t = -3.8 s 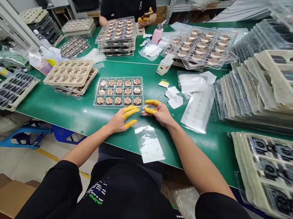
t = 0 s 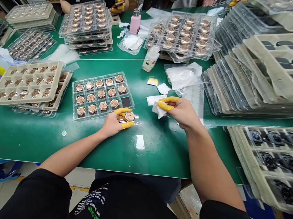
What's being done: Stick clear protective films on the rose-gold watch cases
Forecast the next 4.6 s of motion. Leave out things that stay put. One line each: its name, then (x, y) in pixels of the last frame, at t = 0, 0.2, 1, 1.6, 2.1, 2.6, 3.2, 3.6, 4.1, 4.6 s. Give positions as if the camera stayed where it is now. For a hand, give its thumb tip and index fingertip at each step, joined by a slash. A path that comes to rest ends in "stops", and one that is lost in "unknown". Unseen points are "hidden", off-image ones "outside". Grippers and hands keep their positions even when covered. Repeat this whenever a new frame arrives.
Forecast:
white cleaning wipe: (159, 109) (159, 109) (158, 109) (131, 116) (130, 117) (137, 120) (139, 122) (149, 108) (134, 123) (136, 125)
right hand: (155, 106)/(158, 102) (157, 104)/(159, 103) (161, 105)/(163, 105) (132, 120)/(130, 119) (132, 117)/(131, 117) (132, 117)/(132, 118) (132, 117)/(132, 118) (144, 106)/(146, 106) (133, 117)/(132, 118) (131, 118)/(131, 119)

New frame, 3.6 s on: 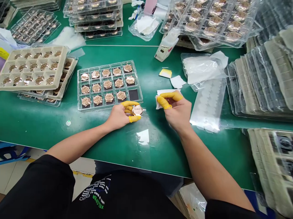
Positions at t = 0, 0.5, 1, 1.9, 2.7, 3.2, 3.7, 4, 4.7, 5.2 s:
rose-gold watch case: (137, 110) (137, 113) (138, 112) (143, 123) (143, 125) (138, 114) stops
white cleaning wipe: (159, 102) (142, 118) (144, 120) (166, 113) (163, 108) stops
left hand: (141, 120)/(139, 106) (141, 121)/(139, 107) (141, 122)/(140, 108) (142, 128)/(149, 122) (142, 129)/(146, 120) (142, 123)/(140, 108) stops
right hand: (154, 100)/(156, 101) (141, 112)/(140, 112) (139, 113)/(138, 113) (152, 112)/(147, 104) (158, 106)/(158, 108) (140, 114)/(141, 115) (140, 113)/(141, 113) (140, 113)/(141, 113) (140, 113)/(141, 114) (164, 87)/(165, 85)

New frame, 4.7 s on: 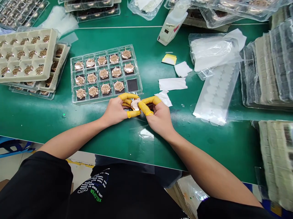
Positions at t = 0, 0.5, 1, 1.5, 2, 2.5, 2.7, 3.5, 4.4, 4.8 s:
small yellow and white card: (169, 59) (169, 59) (166, 66) (155, 100) (146, 105) (143, 103) (144, 101) (144, 107) (144, 108) (155, 96)
right hand: (138, 105)/(140, 105) (166, 74)/(167, 72) (165, 71)/(168, 64) (155, 98)/(157, 100) (144, 107)/(144, 106) (150, 105)/(144, 111) (151, 101)/(142, 104) (153, 108)/(141, 107) (153, 110)/(143, 112) (153, 95)/(151, 87)

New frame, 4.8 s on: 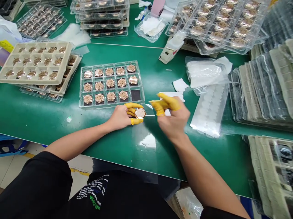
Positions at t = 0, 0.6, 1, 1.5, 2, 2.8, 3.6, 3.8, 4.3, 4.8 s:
rose-gold watch case: (140, 113) (140, 113) (141, 116) (135, 95) stops
rose-gold watch case: (123, 96) (123, 96) (123, 96) (123, 96) (122, 96) (139, 89) (140, 113) stops
white cleaning wipe: (167, 112) (167, 112) (167, 112) (167, 112) (167, 112) (167, 112) (167, 112) (162, 111) (145, 115) (143, 115)
small yellow and white card: (157, 106) (149, 113) (155, 118) (162, 126) stops
left hand: (142, 123)/(143, 109) (142, 123)/(144, 108) (142, 123)/(146, 109) (140, 130)/(146, 135) (134, 129)/(144, 134) (145, 125)/(147, 119) (142, 121)/(142, 109) (141, 121)/(141, 107) (142, 121)/(142, 108) (142, 122)/(142, 109)
right hand: (156, 105)/(154, 98) (156, 106)/(155, 104) (143, 115)/(144, 104) (137, 91)/(134, 89) (126, 96)/(124, 95) (134, 95)/(138, 83) (155, 106)/(159, 101) (162, 107)/(159, 106) (143, 113)/(140, 112) (144, 112)/(140, 112)

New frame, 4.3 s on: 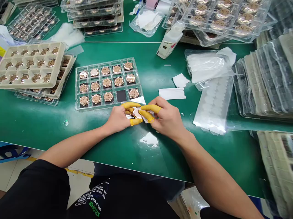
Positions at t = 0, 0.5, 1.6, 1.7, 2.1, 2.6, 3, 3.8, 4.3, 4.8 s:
rose-gold watch case: (137, 113) (137, 114) (137, 109) (136, 109) (136, 110) (137, 112) (137, 112) (137, 112) (136, 112) (134, 108)
white cleaning wipe: (144, 116) (142, 115) (158, 102) stops
empty clear backing sheet: (151, 150) (151, 150) (216, 212) (221, 218) hidden hidden hidden hidden hidden hidden
clear sheet of round protective films: hidden hidden hidden hidden hidden (206, 123) (224, 120) (209, 115) (247, 164) (238, 120)
left hand: (141, 122)/(140, 108) (141, 123)/(141, 109) (140, 120)/(136, 103) (140, 120)/(135, 102) (140, 119)/(134, 101) (141, 120)/(138, 104) (140, 120)/(139, 104) (140, 121)/(140, 105) (140, 120)/(139, 104) (139, 118)/(137, 101)

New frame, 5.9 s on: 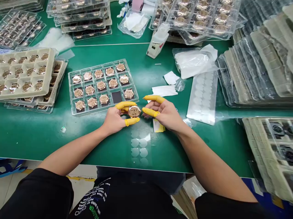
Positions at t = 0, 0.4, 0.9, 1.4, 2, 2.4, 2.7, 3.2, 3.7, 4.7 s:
right hand: (140, 113)/(142, 101) (142, 114)/(143, 106) (150, 112)/(144, 113) (135, 112)/(134, 109) (134, 112)/(132, 111) (133, 111)/(132, 111) (133, 111)/(133, 110) (158, 92)/(157, 93) (131, 111)/(135, 108) (128, 117)/(135, 112)

